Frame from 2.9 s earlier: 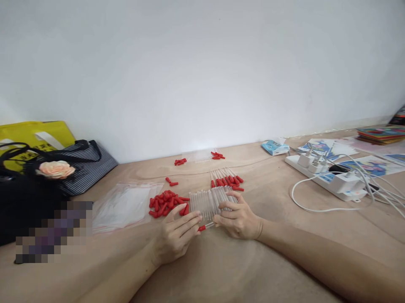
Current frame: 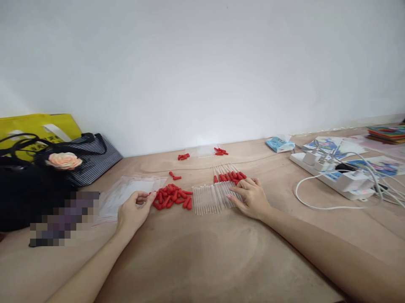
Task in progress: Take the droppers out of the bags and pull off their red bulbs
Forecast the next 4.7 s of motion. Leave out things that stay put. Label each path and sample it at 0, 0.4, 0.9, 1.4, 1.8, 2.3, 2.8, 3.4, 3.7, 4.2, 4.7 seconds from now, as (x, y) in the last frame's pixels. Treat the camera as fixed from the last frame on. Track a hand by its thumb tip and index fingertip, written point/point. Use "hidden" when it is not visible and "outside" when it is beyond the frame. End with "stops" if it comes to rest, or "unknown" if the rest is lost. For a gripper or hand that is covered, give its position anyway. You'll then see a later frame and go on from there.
red rubber bulb: (216, 179) (216, 179) (216, 180) (208, 191) (198, 206) (202, 212) (192, 213) (156, 190) (153, 190) (155, 194) hidden
clear glass dropper tube: (215, 171) (215, 171) (214, 170) (214, 184) (214, 203) (212, 211) (217, 208) (232, 180) (231, 191) hidden hidden
left hand: (154, 194)/(148, 198) (156, 192)/(155, 195) (215, 179)/(212, 182) (199, 169)/(198, 172) (195, 209)/(196, 212) (205, 216)/(207, 209) (194, 212)/(198, 212) (158, 193)/(157, 184) (158, 193)/(152, 191) (163, 195)/(159, 193) (159, 190)/(158, 190)
right hand: (229, 196)/(229, 192) (230, 195)/(230, 196) (237, 187)/(237, 194) (237, 187)/(237, 193) (226, 204)/(220, 192) (217, 210)/(211, 209) (224, 208)/(222, 208) (239, 184)/(234, 182) (230, 190)/(226, 187) (216, 203)/(218, 193) (232, 188)/(230, 185)

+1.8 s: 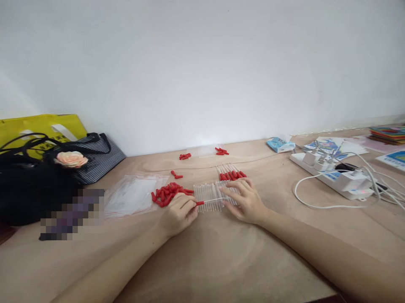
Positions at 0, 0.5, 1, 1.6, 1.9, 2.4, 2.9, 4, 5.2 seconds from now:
red rubber bulb: (199, 203) (203, 209) (193, 209) (159, 187) (156, 188) (158, 191) hidden hidden hidden
clear glass dropper tube: (214, 200) (212, 208) (217, 205) (232, 179) (231, 189) hidden hidden hidden hidden
red rubber bulb: hidden hidden hidden hidden hidden hidden hidden (214, 175) (206, 207)
clear glass dropper tube: hidden hidden hidden hidden hidden hidden hidden (215, 168) (212, 206)
left hand: (196, 206)/(197, 209) (206, 213)/(207, 206) (195, 209)/(199, 209) (160, 190)/(159, 182) (160, 191)/(155, 188) (165, 192)/(161, 191) (161, 188)/(160, 188) (214, 172)/(213, 177) (206, 209)/(209, 204)
right hand: (226, 201)/(220, 190) (217, 208)/(211, 206) (224, 205)/(222, 206) (239, 183)/(234, 181) (230, 188)/(226, 186) (216, 201)/(218, 191) (232, 186)/(231, 184) (236, 182)/(236, 186) (215, 206)/(211, 206)

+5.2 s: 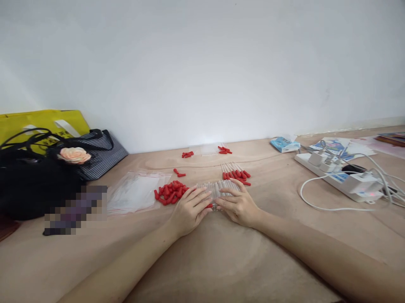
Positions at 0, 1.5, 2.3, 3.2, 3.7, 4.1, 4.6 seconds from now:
red rubber bulb: (209, 206) (156, 188) hidden hidden hidden hidden hidden
clear glass dropper tube: (216, 205) (229, 192) hidden hidden hidden hidden hidden
red rubber bulb: hidden hidden hidden (222, 174) (192, 189) (207, 199) (210, 202)
clear glass dropper tube: hidden hidden hidden (222, 167) (203, 180) (219, 198) (217, 201)
left hand: (210, 208)/(213, 203) (158, 191)/(154, 187) (176, 193)/(175, 195) (224, 170)/(223, 173) (192, 190)/(194, 189) (208, 200)/(208, 198) (210, 203)/(212, 201)
right hand: (219, 205)/(215, 205) (228, 190)/(224, 189) (215, 209)/(216, 188) (235, 200)/(232, 183) (230, 206)/(229, 184) (222, 202)/(218, 189) (224, 201)/(216, 200)

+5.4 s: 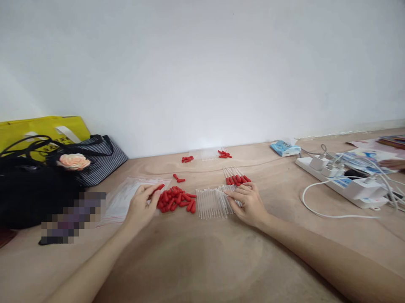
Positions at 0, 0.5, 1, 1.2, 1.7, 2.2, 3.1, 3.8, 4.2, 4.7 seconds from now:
red rubber bulb: hidden hidden hidden hidden (247, 177) (247, 178) (221, 205) (222, 211) (242, 188) (246, 190)
clear glass dropper tube: hidden hidden hidden hidden hidden hidden (211, 206) (212, 211) (204, 194) (205, 192)
left hand: (160, 191)/(163, 185) (168, 180)/(166, 183) (203, 212)/(205, 212) (217, 218)/(221, 216) (213, 212)/(213, 215) (211, 208)/(211, 211) (209, 205)/(211, 206) (207, 210)/(211, 212) (196, 197)/(199, 200) (203, 196)/(205, 197)
right hand: (229, 197)/(223, 195) (210, 201)/(214, 200) (212, 199)/(216, 190) (243, 179)/(245, 180) (239, 175)/(246, 181) (242, 178)/(246, 181) (223, 206)/(223, 205) (223, 213)/(221, 212) (241, 189)/(239, 187) (244, 187)/(248, 189)

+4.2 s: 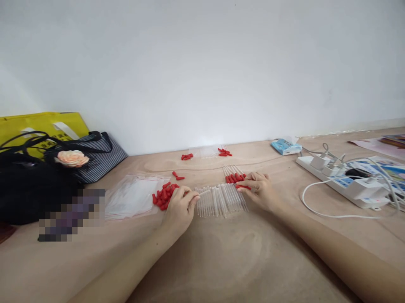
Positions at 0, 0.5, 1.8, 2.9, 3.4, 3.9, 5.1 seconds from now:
red rubber bulb: hidden hidden (240, 175) (224, 206) (235, 199) (247, 177) hidden
clear glass dropper tube: hidden hidden (235, 169) (217, 205) (204, 201) (194, 188) (201, 194)
left hand: (195, 195)/(198, 198) (202, 195)/(204, 196) (195, 199)/(197, 200) (214, 204)/(215, 206) (201, 203)/(205, 206) (191, 186)/(193, 190) (200, 192)/(203, 189)
right hand: (240, 187)/(239, 186) (243, 185)/(247, 188) (235, 174)/(239, 179) (225, 206)/(224, 204) (236, 202)/(233, 202) (250, 179)/(252, 180) (250, 174)/(252, 177)

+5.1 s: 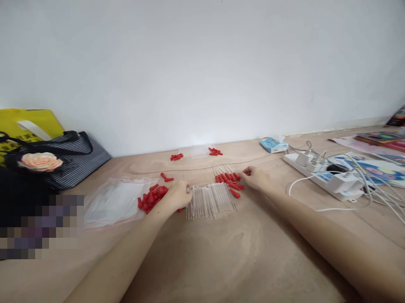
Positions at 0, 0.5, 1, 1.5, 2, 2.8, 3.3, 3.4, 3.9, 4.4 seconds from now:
red rubber bulb: hidden (238, 176) (216, 201) (210, 209) (210, 210) (242, 182) (243, 183) (243, 183) hidden hidden
clear glass dropper tube: hidden (230, 170) (204, 202) (203, 210) (203, 212) (192, 183) (201, 191) (201, 192) hidden hidden
left hand: (189, 193)/(193, 191) (188, 181)/(190, 178) (199, 208)/(202, 198) (200, 209)/(203, 210) (199, 211)/(203, 213) (192, 185)/(194, 190) (198, 191)/(198, 192) (198, 191)/(197, 192) (185, 195)/(187, 194) (181, 198)/(185, 199)
right hand: (240, 173)/(243, 176) (235, 173)/(239, 179) (215, 203)/(218, 205) (212, 209)/(212, 207) (215, 211)/(213, 212) (240, 179)/(245, 183) (242, 179)/(246, 188) (242, 180)/(244, 187) (235, 174)/(239, 180) unknown

